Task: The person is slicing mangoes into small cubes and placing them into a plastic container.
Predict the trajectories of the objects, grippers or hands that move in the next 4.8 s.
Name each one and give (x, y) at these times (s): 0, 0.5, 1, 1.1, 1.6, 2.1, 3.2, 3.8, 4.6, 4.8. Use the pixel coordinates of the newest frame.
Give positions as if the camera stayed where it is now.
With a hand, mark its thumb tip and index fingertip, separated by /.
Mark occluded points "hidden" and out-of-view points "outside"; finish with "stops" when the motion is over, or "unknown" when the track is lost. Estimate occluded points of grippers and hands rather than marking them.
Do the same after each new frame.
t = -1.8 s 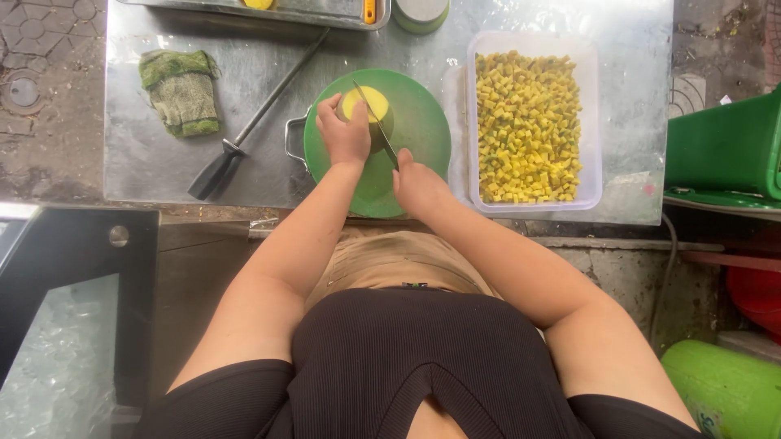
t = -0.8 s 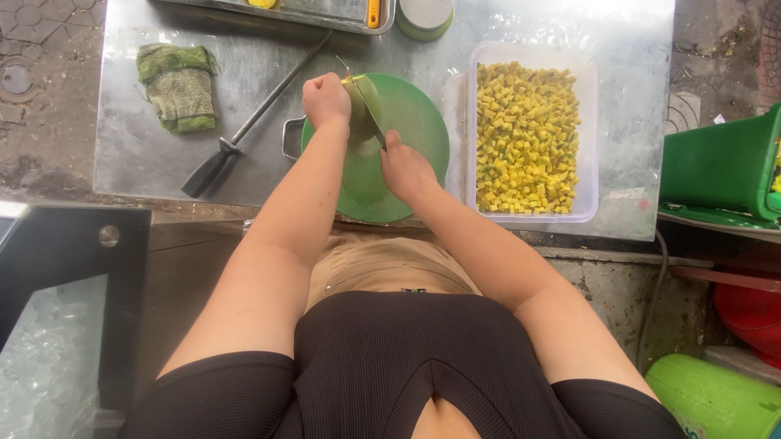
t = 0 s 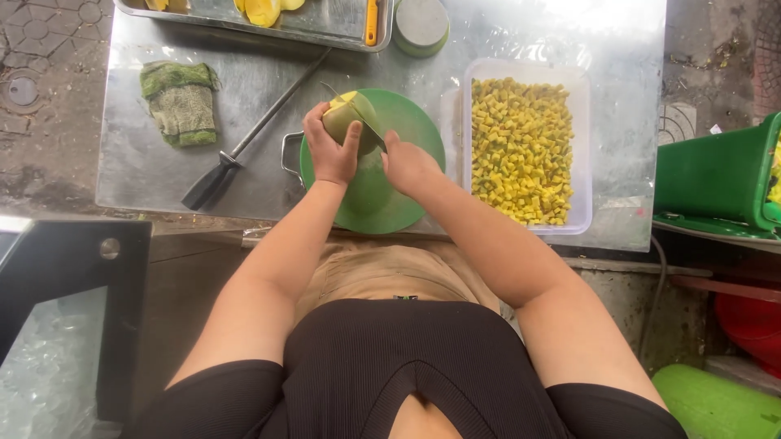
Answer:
kitchen knife with black handle: (371, 133) (374, 129) (385, 156) (384, 157) (383, 140) (375, 158) (431, 181) (461, 158) (466, 173) (460, 169)
mango (pit section): (350, 119) (355, 125) (359, 125) (358, 125) (355, 124) (357, 122) (355, 158) (411, 139) (391, 132) (365, 131)
left hand: (359, 125)/(327, 106) (365, 107)/(336, 103) (366, 104)/(337, 106) (366, 104)/(336, 105) (363, 101)/(335, 107) (360, 101)/(332, 104) (359, 187)/(345, 124) (411, 192)/(404, 112) (365, 112)/(393, 101) (292, 112)/(362, 95)
right hand: (384, 155)/(394, 147) (379, 150)/(393, 146) (392, 179)/(404, 172) (390, 181)/(403, 174) (390, 161)/(404, 154) (377, 164)/(386, 159) (439, 217)/(449, 220) (469, 187)/(469, 192) (484, 193)/(458, 204) (472, 205)/(461, 221)

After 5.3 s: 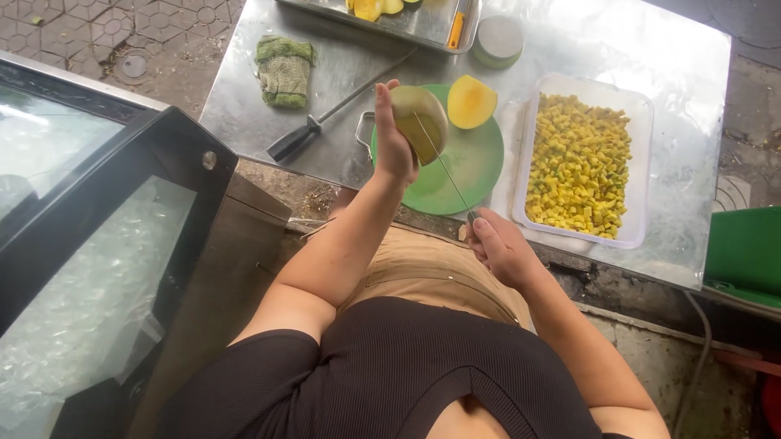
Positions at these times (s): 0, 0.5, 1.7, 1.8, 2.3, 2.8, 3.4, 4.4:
kitchen knife with black handle: (451, 180) (447, 180) (432, 186) (430, 183) (431, 183) (434, 186) (449, 192) (440, 190)
mango (pit section): (417, 123) (422, 131) (413, 136) (417, 142) (413, 142) (421, 148) (433, 144) (433, 158)
left hand: (375, 93)/(398, 81) (386, 99)/(401, 94) (380, 113)/(394, 96) (383, 114)/(402, 103) (378, 117)/(397, 100) (388, 120)/(406, 105) (445, 140)/(414, 106) (438, 162)/(431, 123)
right hand: (478, 219)/(472, 239) (473, 218)/(475, 243) (452, 217)/(455, 225) (447, 214)/(455, 224) (447, 213)/(452, 221) (444, 205)/(449, 218) (453, 206)/(456, 220) (448, 208)/(453, 224)

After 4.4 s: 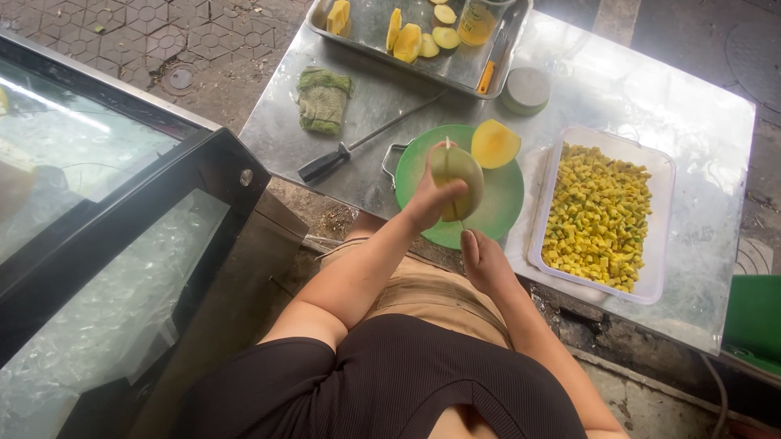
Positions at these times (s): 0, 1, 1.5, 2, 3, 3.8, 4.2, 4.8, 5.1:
kitchen knife with black handle: (459, 213) (454, 203) (438, 194) (434, 188) (489, 213) (466, 221) (460, 217) (452, 213) (436, 175)
mango (pit section): (455, 182) (449, 183) (428, 183) (420, 189) (413, 209) (438, 172) (438, 168) (443, 183) (448, 197)
yellow mango cheek: hidden hidden hidden (445, 173) (478, 181) stops
left hand: (460, 186)/(456, 149) (456, 175)/(437, 172) (431, 173)/(421, 165) (420, 179)/(413, 182) (420, 203)/(408, 190) (426, 155)/(428, 159) (425, 155)/(428, 158) (429, 163)/(436, 168) (433, 179)/(445, 182)
right hand: (465, 231)/(468, 247) (464, 218)/(460, 239) (449, 218)/(461, 220) (448, 221)/(455, 222) (503, 249)/(487, 255) (485, 258)/(493, 261) (479, 253)/(490, 255) (466, 245)/(479, 253) (456, 219)/(467, 224)

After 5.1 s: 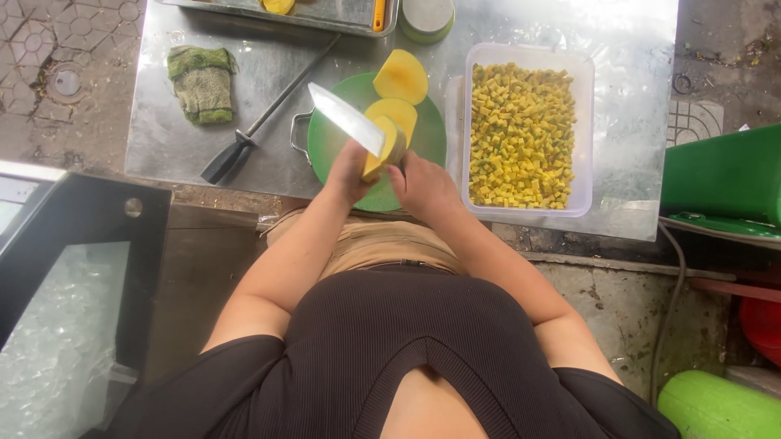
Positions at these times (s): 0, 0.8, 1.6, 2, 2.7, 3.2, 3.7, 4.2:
kitchen knife with black handle: (356, 126) (372, 145) (409, 124) (434, 167) (433, 169) (398, 181) (371, 160) (343, 139)
mango (pit section): (383, 144) (359, 158) (350, 180) (338, 158) (358, 142) (357, 130) (353, 127) (375, 145)
thin mango strip: hidden hidden (433, 102) (438, 142) (425, 155) (418, 151) stops
left hand: (361, 129)/(375, 128) (349, 139)/(373, 147) (357, 160)/(371, 174) (314, 126)/(360, 131) (342, 126)/(364, 119) (337, 116)/(355, 117) (336, 117)/(355, 111) (361, 125)/(380, 127)
right hand: (390, 169)/(405, 169) (395, 179)/(411, 180) (428, 135)/(414, 149) (450, 174)/(444, 191) (451, 187)/(437, 172) (425, 215)/(436, 187) (402, 192)/(415, 157) (377, 178)/(400, 127)

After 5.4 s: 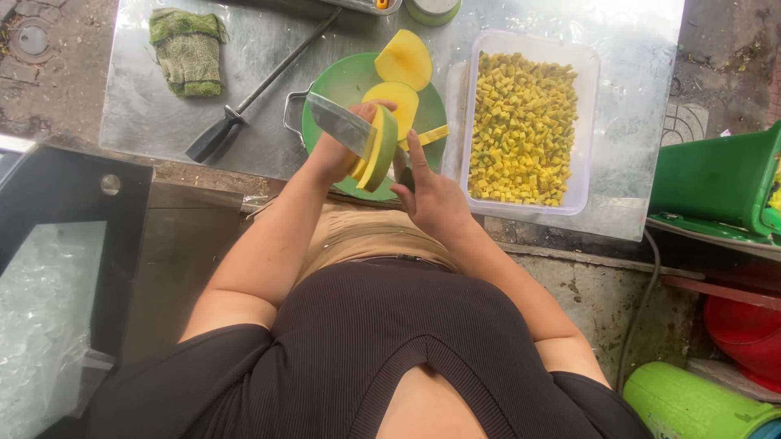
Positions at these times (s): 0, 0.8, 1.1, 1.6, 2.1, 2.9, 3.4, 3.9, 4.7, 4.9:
kitchen knife with black handle: (353, 133) (387, 115) (406, 124) (439, 126) (382, 168) (397, 174) (398, 172) (380, 182) (350, 155) (341, 139)
mango (pit section): (373, 149) (366, 162) (352, 166) (333, 137) (357, 116) (365, 117) (355, 119) (347, 122) (377, 133) (378, 138)
thin mango strip: hidden (418, 140) (439, 114) (441, 122) (442, 132) stops
left hand: (371, 107)/(394, 108) (376, 134)/(391, 144) (370, 146)/(393, 164) (327, 108)/(351, 108) (343, 86)/(357, 81) (340, 94)/(368, 71) (341, 97)/(365, 86) (321, 91)/(371, 93) (366, 112)/(388, 94) (365, 106)/(394, 91)
right hand: (393, 188)/(416, 132) (408, 158)/(396, 137) (431, 135)/(406, 156) (456, 129)/(420, 148) (413, 206)/(417, 162) (422, 215)/(434, 173) (417, 217)/(430, 173) (414, 220)/(423, 175) (391, 200)/(401, 146) (383, 185)/(396, 127)

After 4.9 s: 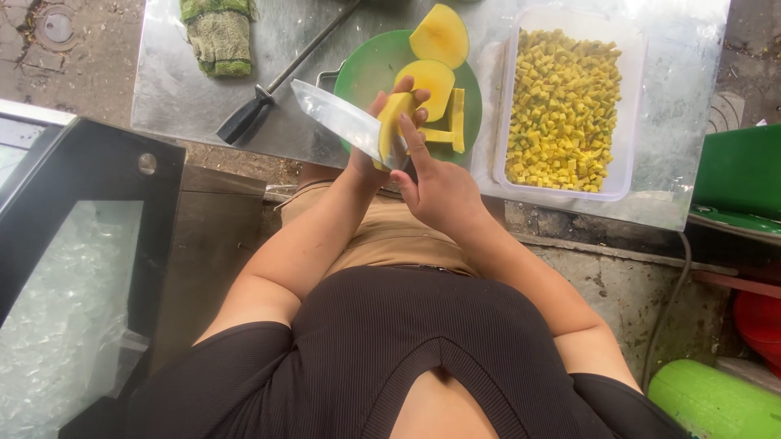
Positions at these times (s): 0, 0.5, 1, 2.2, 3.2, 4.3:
kitchen knife with black handle: (356, 129) (357, 126) (353, 119) (428, 113) (373, 143) (372, 116)
mango (pit section): (393, 128) (394, 136) (382, 133) (372, 106) (386, 120) (400, 131)
left hand: (379, 96)/(409, 80) (382, 101)/(409, 89) (370, 100)/(392, 89) (351, 91)/(373, 65) (371, 103)/(390, 87) (390, 138)/(400, 110)
right hand: (398, 176)/(411, 116) (396, 174)/(417, 114) (391, 163)/(409, 105) (448, 148)/(433, 136) (408, 182)/(415, 133) (406, 158)/(424, 106)

